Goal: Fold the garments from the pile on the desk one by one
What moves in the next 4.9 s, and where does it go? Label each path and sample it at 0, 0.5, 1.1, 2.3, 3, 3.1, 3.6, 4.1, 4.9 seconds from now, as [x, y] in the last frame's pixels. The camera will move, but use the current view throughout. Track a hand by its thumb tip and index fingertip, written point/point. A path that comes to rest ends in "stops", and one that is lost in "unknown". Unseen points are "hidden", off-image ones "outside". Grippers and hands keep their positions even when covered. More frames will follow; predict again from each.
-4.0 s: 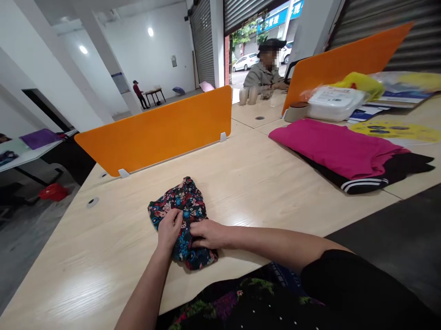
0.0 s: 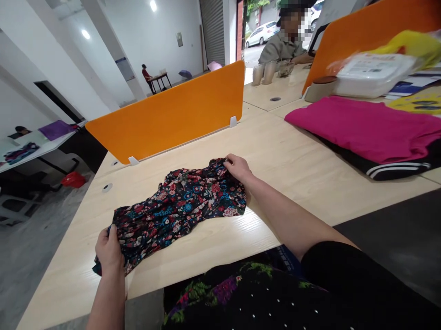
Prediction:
dark floral long-sleeved shirt: [179, 207] [181, 209] [182, 222] [183, 224] [186, 188] [185, 188] [186, 193] [186, 200] [180, 191]
left hand: [116, 225]/[118, 226] [116, 239]/[115, 232] [177, 259]/[189, 245] [102, 217]/[109, 218] [173, 228]/[167, 219] [179, 223]/[174, 218] [141, 226]/[140, 228] [142, 228]/[141, 226] [200, 197]/[210, 191]
right hand: [227, 161]/[223, 161] [232, 165]/[228, 167] [206, 212]/[206, 218] [208, 155]/[203, 153] [219, 211]/[217, 202] [220, 206]/[218, 204] [230, 181]/[230, 186] [226, 187]/[228, 192] [231, 213]/[217, 210]

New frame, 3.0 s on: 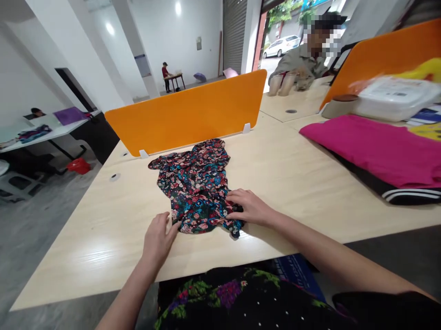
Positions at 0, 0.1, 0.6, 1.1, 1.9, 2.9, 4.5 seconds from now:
dark floral long-sleeved shirt: [195, 185] [194, 185] [196, 190] [195, 197] [189, 187] [179, 241] [217, 165]
left hand: [178, 223]/[173, 213] [184, 219]/[180, 214] [148, 217]/[146, 218] [149, 219]/[147, 216] [209, 196]/[219, 192] [170, 218]/[165, 218] [74, 169]/[82, 139]
right hand: [227, 212]/[225, 204] [227, 207]/[226, 206] [242, 184]/[240, 189] [238, 189]/[238, 194] [238, 216]/[224, 211] [218, 171]/[212, 169] unknown

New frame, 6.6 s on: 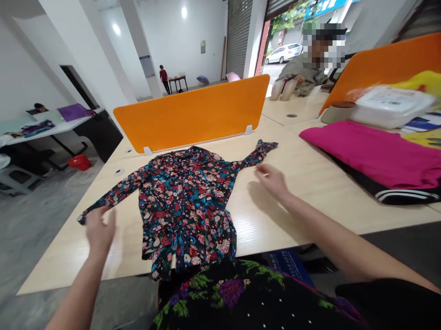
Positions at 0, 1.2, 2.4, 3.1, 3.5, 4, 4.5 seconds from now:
dark floral long-sleeved shirt: [186, 204] [199, 217] [201, 209] [200, 206] [200, 207] [195, 209] [193, 208]
right hand: [256, 174]/[251, 168] [246, 172]/[246, 166] [201, 151]/[205, 145] [207, 146]/[207, 149] [194, 142]/[194, 140] [195, 160]/[195, 155] [234, 158]/[234, 154]

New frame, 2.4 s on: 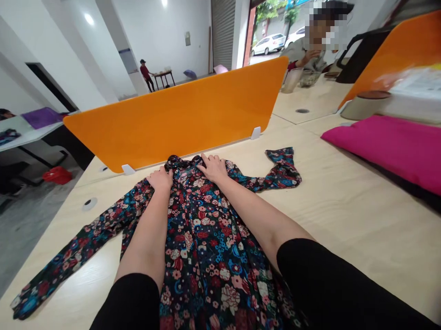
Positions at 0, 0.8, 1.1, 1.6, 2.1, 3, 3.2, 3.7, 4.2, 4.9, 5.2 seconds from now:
dark floral long-sleeved shirt: [203, 240] [201, 237] [201, 237] [196, 242] [193, 242] [197, 230] [197, 243] [197, 246] [197, 244] [201, 254] [194, 239]
left hand: [170, 169]/[162, 171] [184, 174]/[174, 168] [178, 172]/[174, 166] [165, 173]/[164, 168] [131, 206]/[130, 198] [162, 236]/[156, 217] [160, 327]/[160, 282] outside outside outside outside
right hand: [198, 165]/[201, 155] [205, 158]/[204, 161] [187, 153]/[186, 149] [190, 178]/[189, 169] [241, 172]/[239, 165] [239, 199]/[235, 187] [293, 265]/[276, 242] [314, 295]/[288, 287] [367, 264]/[344, 253] outside [317, 233]/[316, 226]

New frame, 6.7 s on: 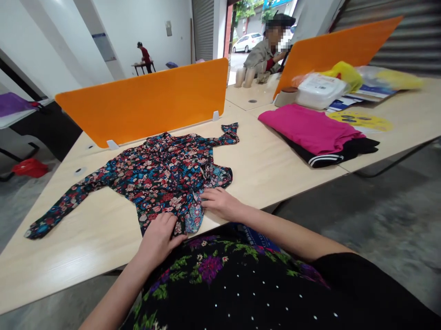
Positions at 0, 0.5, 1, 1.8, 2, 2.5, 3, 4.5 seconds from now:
left hand: [182, 230]/[178, 227] [160, 209]/[159, 212] [160, 235]/[155, 225] [136, 242]/[136, 241] [124, 238]/[126, 238] [141, 236]/[127, 244] [142, 239]/[138, 237] [121, 250]/[120, 246]
right hand: [206, 209]/[201, 208] [199, 228]/[196, 223] [198, 221]/[196, 224] [195, 222]/[193, 226] [195, 220]/[194, 225] [196, 240]/[197, 240] [213, 200]/[205, 197] [248, 187]/[240, 179]

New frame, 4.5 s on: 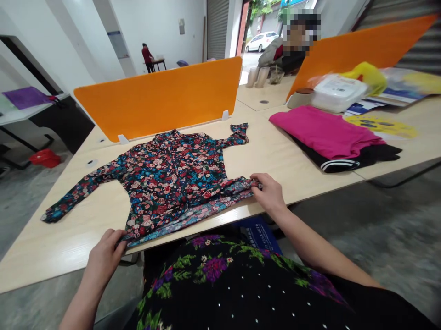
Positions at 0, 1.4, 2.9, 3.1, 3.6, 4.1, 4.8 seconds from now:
left hand: [127, 238]/[127, 235] [153, 213]/[158, 218] [159, 201]/[157, 189] [155, 187]/[153, 177] [170, 197]/[169, 195] [190, 210]/[191, 207] [194, 198]/[196, 190]
right hand: [255, 187]/[248, 178] [235, 192]/[232, 196] [206, 182]/[203, 172] [203, 169]/[201, 161] [213, 195]/[213, 189] [231, 172]/[233, 177] [211, 188]/[213, 185]

